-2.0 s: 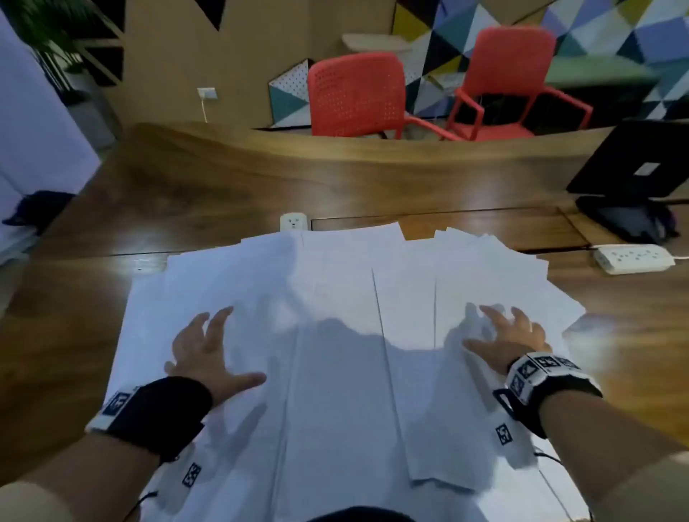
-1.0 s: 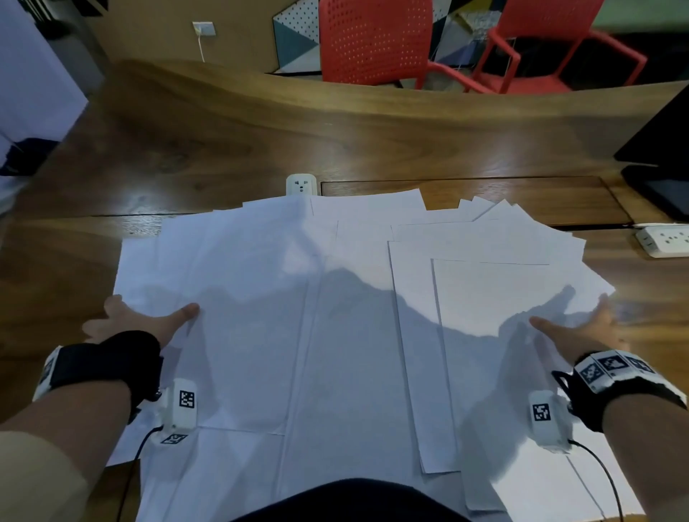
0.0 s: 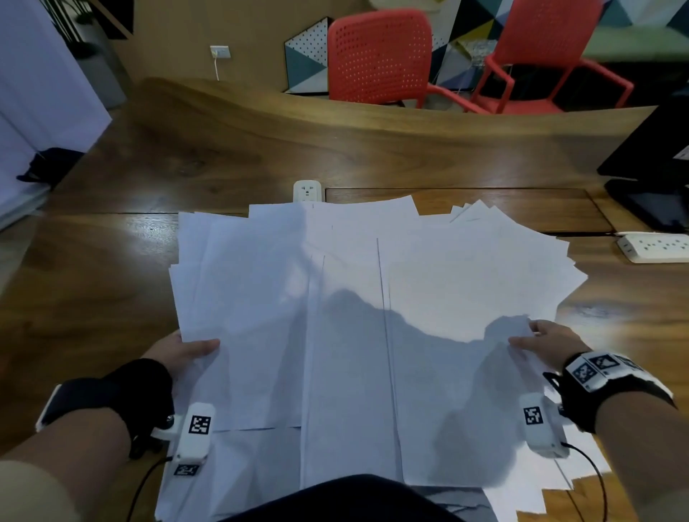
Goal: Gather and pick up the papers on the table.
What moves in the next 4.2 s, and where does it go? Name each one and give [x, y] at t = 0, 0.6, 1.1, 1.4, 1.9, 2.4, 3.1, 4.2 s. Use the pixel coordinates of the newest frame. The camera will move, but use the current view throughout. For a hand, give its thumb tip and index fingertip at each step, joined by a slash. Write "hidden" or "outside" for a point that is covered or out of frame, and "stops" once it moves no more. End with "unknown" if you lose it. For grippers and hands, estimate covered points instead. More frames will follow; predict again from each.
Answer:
stack of white paper sheets: [366, 342] [359, 345] [357, 347] [352, 343] [361, 332] [355, 341] [362, 336] [362, 334]
left hand: [216, 347]/[221, 339] [221, 344]/[213, 334] [231, 342]/[216, 331] [232, 351]/[218, 330] [224, 350]/[213, 336] stops
right hand: [512, 342]/[522, 336] [477, 335]/[484, 319] [463, 337]/[482, 335] [482, 321]/[487, 303] [526, 273]/[529, 276] [483, 308]/[488, 290] [506, 348]/[541, 326] [488, 319]/[526, 334]

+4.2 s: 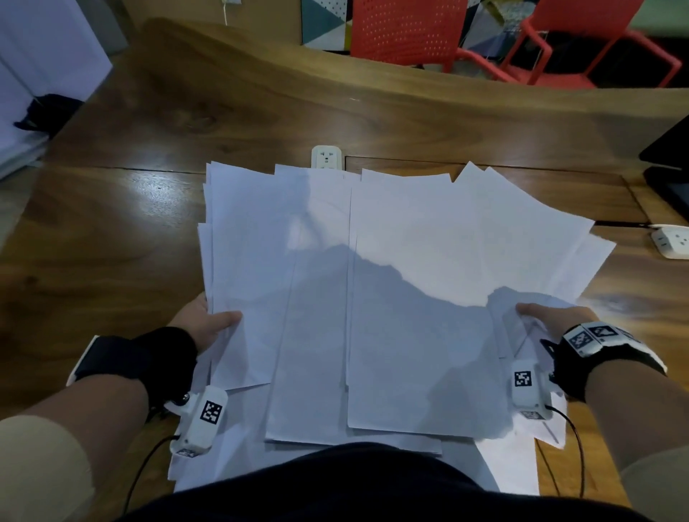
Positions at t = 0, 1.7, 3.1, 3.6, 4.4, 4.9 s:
stack of white paper sheets: [377, 312] [373, 334] [403, 321] [375, 286] [334, 341] [344, 333]
left hand: [238, 317]/[233, 300] [242, 340]/[242, 327] [241, 344]/[234, 329] [230, 344]/[223, 328] [241, 311]/[234, 311] [292, 346]/[291, 332]
right hand: [511, 307]/[547, 324] [511, 355]/[513, 343] [568, 291]/[577, 283] unknown

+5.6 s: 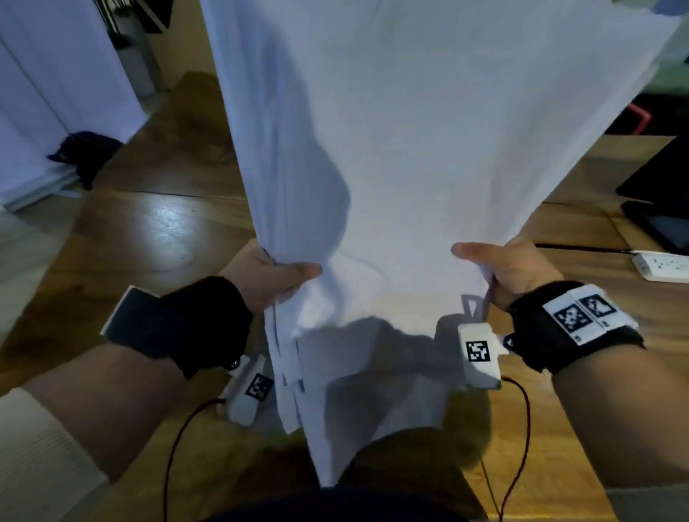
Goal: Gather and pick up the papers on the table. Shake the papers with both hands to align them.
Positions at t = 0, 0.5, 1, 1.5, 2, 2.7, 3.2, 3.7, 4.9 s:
stack of white paper sheets: [393, 194] [454, 86] [467, 154] [449, 167] [442, 176] [439, 183] [429, 191] [411, 174] [408, 194]
left hand: [318, 270]/[307, 283] [371, 181]/[354, 164] [345, 189]/[320, 179] [354, 185]/[345, 184] [367, 233]/[337, 195] [369, 234]/[345, 185] [347, 236]/[343, 192] [351, 215]/[337, 189] [344, 236]/[340, 245]
right hand: [440, 249]/[467, 261] [518, 181]/[550, 157] [583, 174]/[613, 158] [526, 185]/[567, 193] [525, 250]/[493, 192] [541, 235]/[495, 164] [512, 260]/[479, 186] [454, 201]/[475, 184] [456, 220]/[469, 197]

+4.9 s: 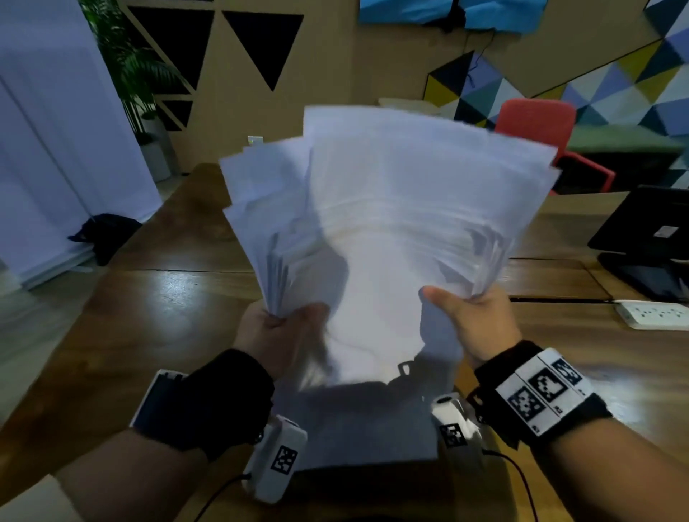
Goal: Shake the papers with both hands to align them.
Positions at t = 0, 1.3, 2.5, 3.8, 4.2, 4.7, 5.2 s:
stack of white paper sheets: [377, 269] [369, 270] [365, 282] [392, 290] [421, 281] [387, 333] [388, 334]
left hand: [324, 308]/[319, 317] [321, 283]/[306, 285] [319, 295]/[302, 261] [311, 336]/[293, 330] [319, 300]/[306, 297] [309, 325]/[302, 322] [300, 302]/[278, 270]
right hand: [422, 288]/[432, 268] [409, 276]/[416, 250] [459, 189]/[455, 196] [447, 233]/[449, 232] [547, 264]/[553, 265] [482, 347]/[477, 313] [467, 337]/[475, 305]

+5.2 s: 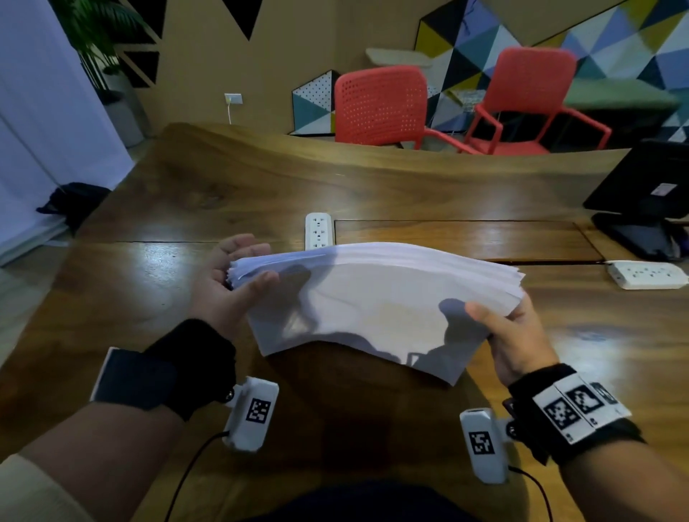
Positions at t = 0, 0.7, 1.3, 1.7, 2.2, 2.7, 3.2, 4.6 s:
stack of white paper sheets: [379, 305] [375, 303] [378, 305] [381, 308] [377, 304] [377, 303] [379, 300] [355, 313]
left hand: [280, 274]/[257, 238] [273, 263]/[267, 266] [262, 247]/[269, 265] [273, 263]/[276, 263] [281, 260]/[276, 261] [270, 257]/[273, 269] [270, 241]/[271, 253] [252, 291]/[239, 256]
right hand: [462, 305]/[470, 271] [483, 283]/[482, 265] [500, 269]/[501, 279] [509, 280]/[519, 277] [493, 261]/[513, 278] [491, 267]/[495, 271] [472, 284]/[502, 262] [445, 315]/[475, 272]

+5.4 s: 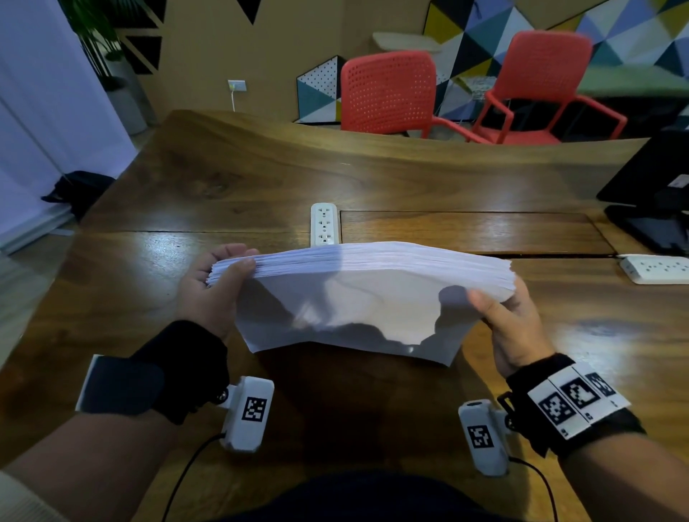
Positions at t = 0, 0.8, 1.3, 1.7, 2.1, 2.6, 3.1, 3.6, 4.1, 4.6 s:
stack of white paper sheets: [361, 298] [356, 299] [369, 294] [343, 294] [343, 299] [340, 299] [349, 311] [346, 313] [359, 313] [358, 307]
left hand: [251, 262]/[249, 250] [257, 256]/[255, 257] [287, 276]/[277, 278] [252, 270]/[242, 269] [248, 265]/[235, 258] [248, 269]/[244, 263] [264, 287]/[252, 276] [266, 305]/[254, 305] [265, 309]/[243, 259] [254, 284]/[244, 262]
right hand: [460, 290]/[475, 264] [484, 253]/[494, 264] [469, 266]/[481, 275] [503, 355]/[453, 268] [457, 390]/[445, 299] [457, 369]/[441, 290] [451, 311]/[453, 276] [448, 332]/[439, 298] [458, 332]/[469, 281] [453, 318]/[463, 275]

